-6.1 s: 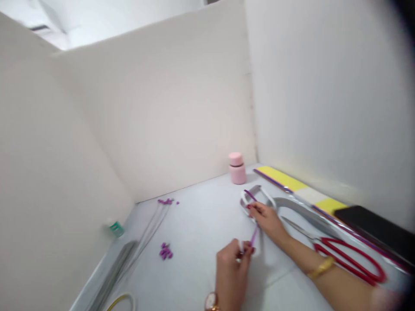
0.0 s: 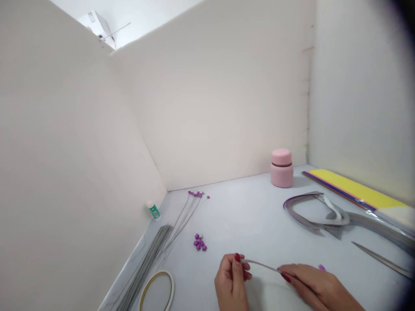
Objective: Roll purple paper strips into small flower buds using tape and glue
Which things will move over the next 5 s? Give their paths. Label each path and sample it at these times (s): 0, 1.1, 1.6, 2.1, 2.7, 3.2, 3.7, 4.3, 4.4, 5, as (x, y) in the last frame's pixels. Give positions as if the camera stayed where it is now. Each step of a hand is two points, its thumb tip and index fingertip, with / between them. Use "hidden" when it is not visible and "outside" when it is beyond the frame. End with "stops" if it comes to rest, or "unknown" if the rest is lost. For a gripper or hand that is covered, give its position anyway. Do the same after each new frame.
purple paper strip with white backing: (265, 265) (269, 248) (276, 262) (284, 275) (289, 272) (287, 256) (287, 286) (273, 269) (277, 277) (275, 271)
left hand: (235, 254)/(244, 262) (214, 247)/(221, 252) (278, 296)/(278, 280) (272, 286)/(284, 289) (274, 295)/(285, 299) unknown

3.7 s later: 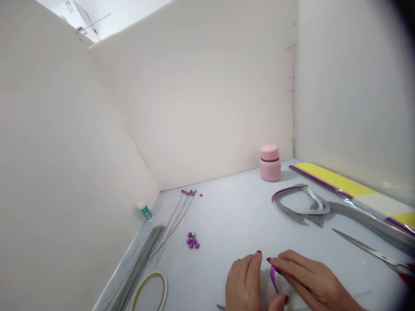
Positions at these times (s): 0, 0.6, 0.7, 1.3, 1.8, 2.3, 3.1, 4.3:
purple paper strip with white backing: (273, 276) (261, 260) (264, 268) (263, 262) (258, 259) (263, 260) (274, 272) (249, 262)
left hand: (279, 298)/(258, 256) (249, 270)/(253, 255) (257, 272)/(258, 258) (251, 273)/(253, 263) (251, 274)/(251, 258) (253, 275)/(257, 257) (268, 278)/(267, 276) (245, 258)/(250, 270)
right hand: (286, 273)/(270, 267) (283, 263)/(270, 262) (282, 269)/(269, 267) (282, 252)/(277, 256) (280, 257)/(275, 263) (272, 273)/(277, 283) (275, 279)/(277, 282) (277, 285)/(267, 282)

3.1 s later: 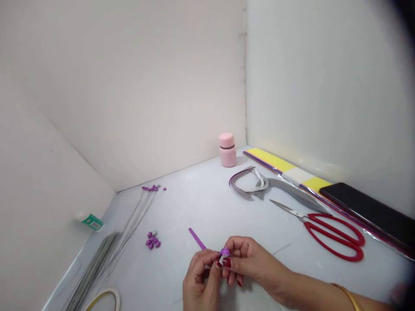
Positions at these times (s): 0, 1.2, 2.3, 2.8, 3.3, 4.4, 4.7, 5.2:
purple paper strip with white backing: (224, 253) (203, 250) (218, 253) (224, 255) (217, 252) (222, 258) (226, 259) (237, 249)
left hand: (219, 260)/(219, 257) (200, 247)/(205, 257) (214, 256)/(221, 270) (223, 260)/(225, 268) (213, 253)/(218, 264) (220, 264)/(225, 265) (223, 265)/(229, 270) (228, 267)/(232, 281)
right hand: (223, 261)/(226, 262) (224, 267)/(218, 265) (220, 265)/(222, 261) (224, 260)/(229, 263) (223, 255)/(231, 268) (222, 263)/(229, 268) (223, 261)/(223, 253) (243, 209)/(242, 215)

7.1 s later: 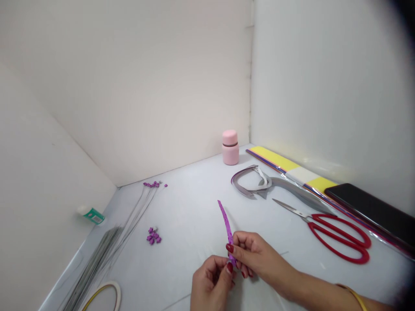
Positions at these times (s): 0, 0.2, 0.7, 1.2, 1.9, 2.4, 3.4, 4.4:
purple paper strip with white backing: (230, 239) (230, 242) (230, 245) (232, 241) (232, 239) (231, 234) (231, 224) (239, 232)
left hand: (233, 262)/(235, 271) (235, 263)/(236, 275) (230, 267)/(238, 280) (231, 265)/(237, 279) (233, 267)/(238, 276) (233, 268)/(239, 272) (231, 264)/(235, 273) (230, 263)/(234, 276)
right hand: (227, 246)/(237, 256) (226, 251)/(237, 258) (226, 249)/(235, 261) (226, 246)/(235, 259) (227, 247)/(236, 261) (227, 247)/(236, 261) (228, 249)/(237, 262) (232, 248)/(244, 273)

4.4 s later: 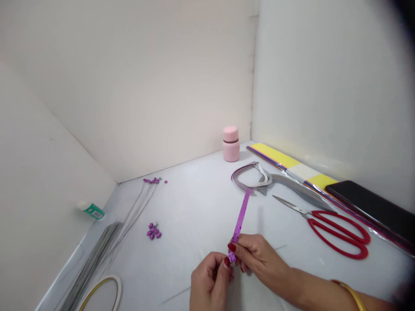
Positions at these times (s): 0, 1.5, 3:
purple paper strip with white backing: (239, 228) (231, 229) (231, 224)
right hand: (231, 244)/(243, 268) (228, 242)/(237, 259) (230, 240)/(240, 259)

